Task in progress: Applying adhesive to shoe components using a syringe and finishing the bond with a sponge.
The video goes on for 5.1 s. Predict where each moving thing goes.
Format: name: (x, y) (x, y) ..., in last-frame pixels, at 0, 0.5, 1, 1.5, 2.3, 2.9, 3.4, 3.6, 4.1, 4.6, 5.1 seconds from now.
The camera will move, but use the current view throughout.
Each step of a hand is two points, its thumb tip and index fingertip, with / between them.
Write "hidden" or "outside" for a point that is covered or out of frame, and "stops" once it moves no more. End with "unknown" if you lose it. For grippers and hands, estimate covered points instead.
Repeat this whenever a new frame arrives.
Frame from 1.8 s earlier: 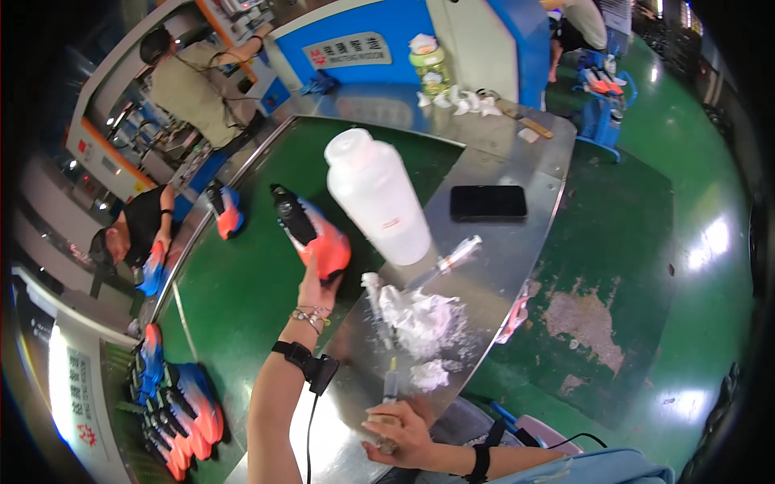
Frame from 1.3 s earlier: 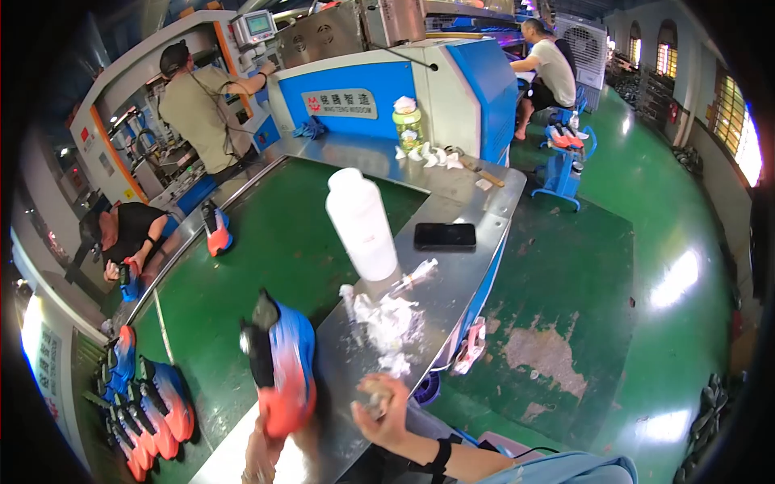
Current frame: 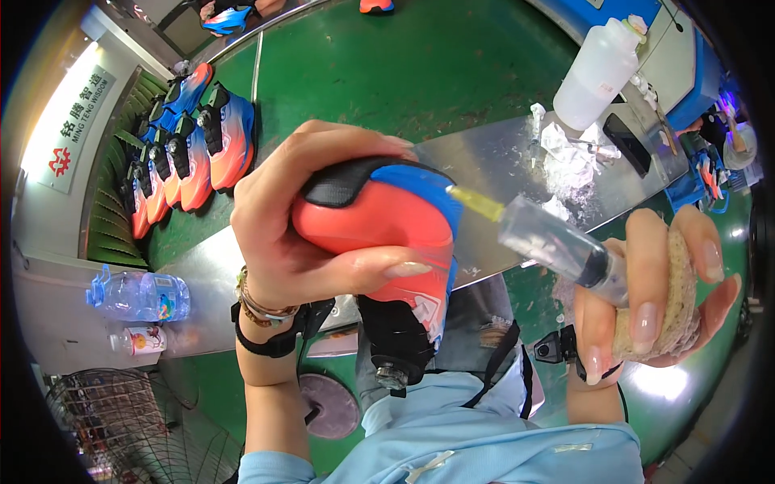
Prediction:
coral and blue sneaker: (390, 260) (391, 196) (367, 187) (334, 228) (321, 256) (335, 256) (371, 272) (373, 272) (390, 264) (413, 244) (419, 234)
clear syringe with yellow tip: (559, 247) (522, 246) (474, 240) (442, 264) (466, 269) (437, 247) (433, 271) (435, 289) (498, 307) (531, 286) (531, 274)
tan sponge: (672, 296) (645, 297) (553, 271) (492, 283) (497, 294) (463, 271) (462, 295) (465, 313) (538, 342) (566, 329) (550, 323)
left hand: (421, 306)/(374, 140) (425, 317)/(384, 128) (321, 175)/(293, 99) (217, 135)/(241, 134) (218, 170)/(217, 156) (240, 306)/(254, 301) (363, 369)/(372, 350) (367, 371)/(381, 349) (431, 335)/(451, 293) (449, 288)/(474, 255) (457, 264)/(476, 229)
right hand: (731, 286)/(700, 261) (695, 285)/(678, 295) (609, 262)/(579, 278) (540, 273)/(495, 291) (535, 280)/(483, 286) (497, 258)/(453, 247) (501, 278)/(454, 264) (509, 293)/(455, 280) (592, 345)/(551, 292) (619, 352)/(602, 282) (581, 366)/(565, 287)

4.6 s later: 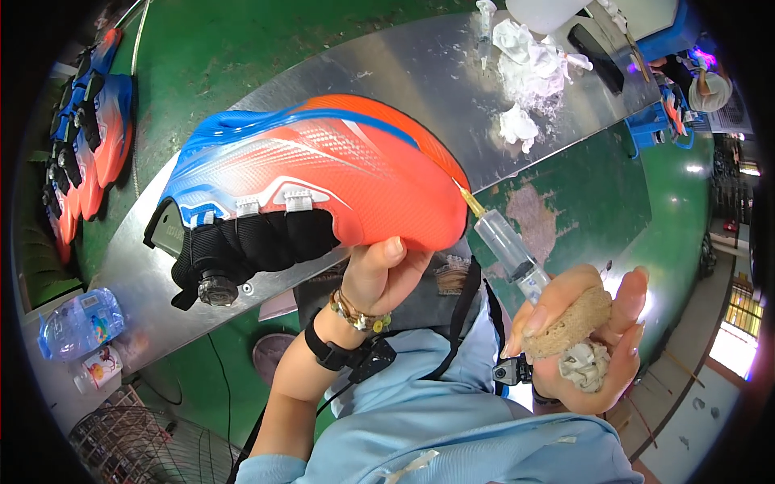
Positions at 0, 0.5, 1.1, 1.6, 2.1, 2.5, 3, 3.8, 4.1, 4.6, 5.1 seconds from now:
coral and blue sneaker: (309, 194) (320, 174) (313, 115) (328, 104) (107, 104) stops
clear syringe with yellow tip: (509, 249) (507, 228) (498, 221) (546, 201) (569, 179) (521, 147) (457, 115) (451, 90) (448, 79) hidden hidden
tan sponge: (568, 322) (542, 312) (528, 309) (547, 282) (558, 212) (534, 136) (458, 132) (418, 120) (412, 119) (431, 99) outside
left hand: (380, 244)/(411, 188) (386, 208)/(410, 154) (400, 136)/(412, 128) (389, 135)/(404, 135) (134, 141)/(128, 139) (211, 234)/(193, 195) (213, 228)/(195, 197) (215, 244)/(197, 221) (213, 242)/(197, 219) (210, 238)/(195, 207) (187, 67)/(181, 24)
right hand: (640, 352)/(637, 258) (591, 383)/(563, 249) (566, 345)/(548, 277) (557, 335)/(546, 268) (564, 213)/(565, 179) (535, 125)/(537, 104) (444, 129)/(455, 106) (389, 142)/(408, 91) (385, 146)/(403, 88) (392, 113)/(425, 64) outside

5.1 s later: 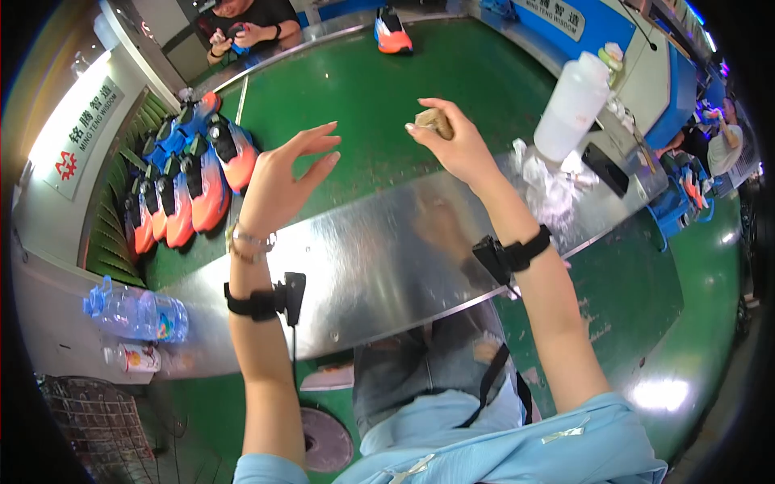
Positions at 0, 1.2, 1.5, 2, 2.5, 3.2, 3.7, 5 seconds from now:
clear syringe with yellow tip: hidden outside outside (552, 8) (571, 20) (437, 62) (455, 47) hidden
tan sponge: (435, 122) (523, 7) (510, 9) (518, 19) (536, 29) (431, 83) (436, 62) (438, 46)
left hand: (336, 167)/(329, 133) (168, 124)/(132, 103) (236, 107)/(193, 64) unknown
right hand: (412, 133)/(425, 108) (501, 16)/outside (487, 23)/outside (475, 13)/outside (511, 11)/outside (410, 85)/(421, 72) (406, 70)/(426, 48) (424, 79)/(432, 29)

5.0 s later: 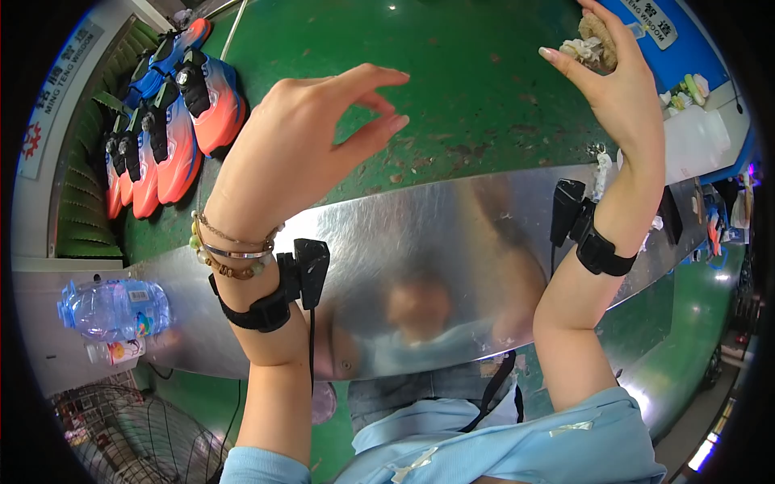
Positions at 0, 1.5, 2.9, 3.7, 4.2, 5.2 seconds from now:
clear syringe with yellow tip: hidden (563, 88) (589, 100) (595, 102) (597, 103) (605, 105)
tan sponge: (597, 36) (521, 97) (553, 107) (560, 111) (561, 110) (571, 110)
left hand: (388, 122)/(399, 79) (365, 155)/(361, 87) (340, 135)/(324, 73) (340, 139)/(325, 71) (350, 136)/(335, 72) (354, 137)/(341, 73)
right hand: (565, 68)/(590, 8) (496, 126)/(517, 87) (527, 128)/(551, 92) (534, 131)/(558, 96) (537, 131)/(559, 95) (546, 132)/(565, 94)

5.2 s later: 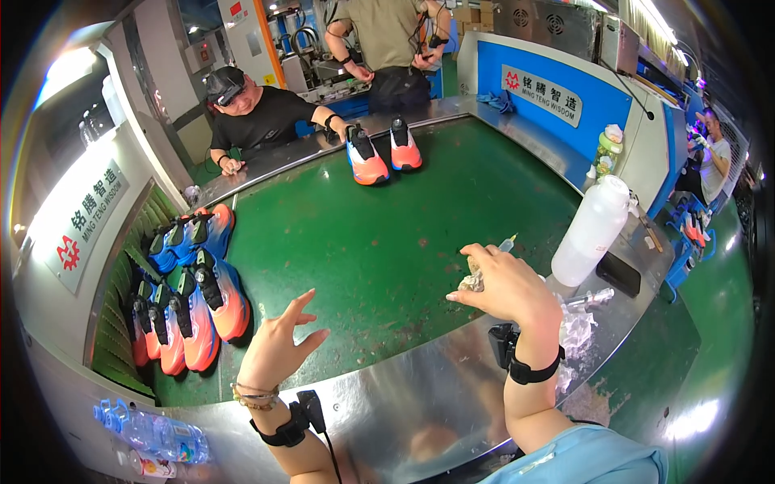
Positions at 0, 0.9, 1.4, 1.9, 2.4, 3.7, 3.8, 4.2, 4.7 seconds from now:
coral and blue sneaker: (403, 146) (403, 146) (403, 146) (403, 146) (403, 146) (403, 146) (403, 146) (398, 146) (401, 231)
clear syringe with yellow tip: (503, 248) (503, 246) (506, 247) (529, 255) (563, 371) (545, 393) (555, 399) (551, 399) (546, 399)
tan sponge: (476, 267) (477, 266) (477, 266) (503, 283) (560, 353) (555, 375) hidden hidden hidden
left hand: (327, 335)/(311, 292) (328, 334)/(311, 290) (330, 332)/(315, 294) (382, 288)/(382, 234) (435, 294)/(417, 213) (318, 272)/(331, 275) (357, 209)/(363, 223) (390, 154)/(392, 169) (359, 270)/(365, 271)
right hand: (458, 295)/(471, 255) (458, 293)/(472, 253) (458, 294)/(474, 253) (487, 315)/(498, 265) (543, 376)/(559, 337) (522, 399)/(546, 375) (531, 407)/(552, 385) (525, 422)/(542, 402) (515, 417)/(537, 396)

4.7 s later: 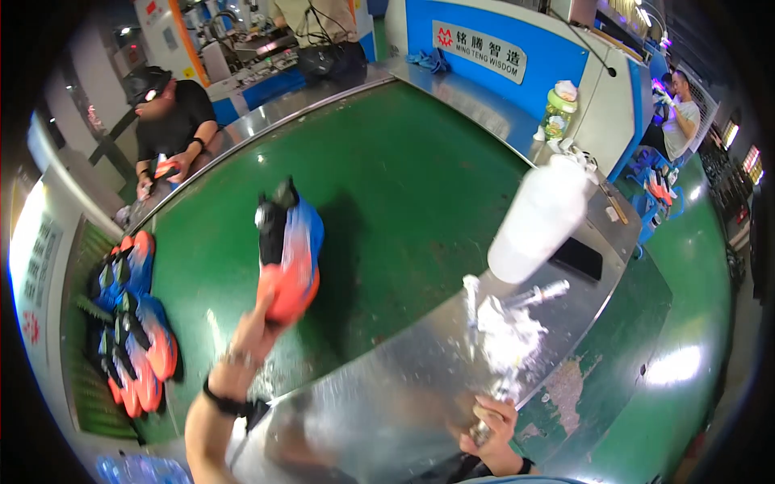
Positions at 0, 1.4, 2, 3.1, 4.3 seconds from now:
clear syringe with yellow tip: (490, 414) (534, 406) outside outside outside
tan sponge: hidden (538, 394) outside outside outside
left hand: (267, 290)/(279, 285) outside/(207, 465) outside/(234, 481) outside outside/(200, 454)
right hand: (458, 433)/(479, 412) (561, 402)/(541, 375) (615, 481)/outside outside outside

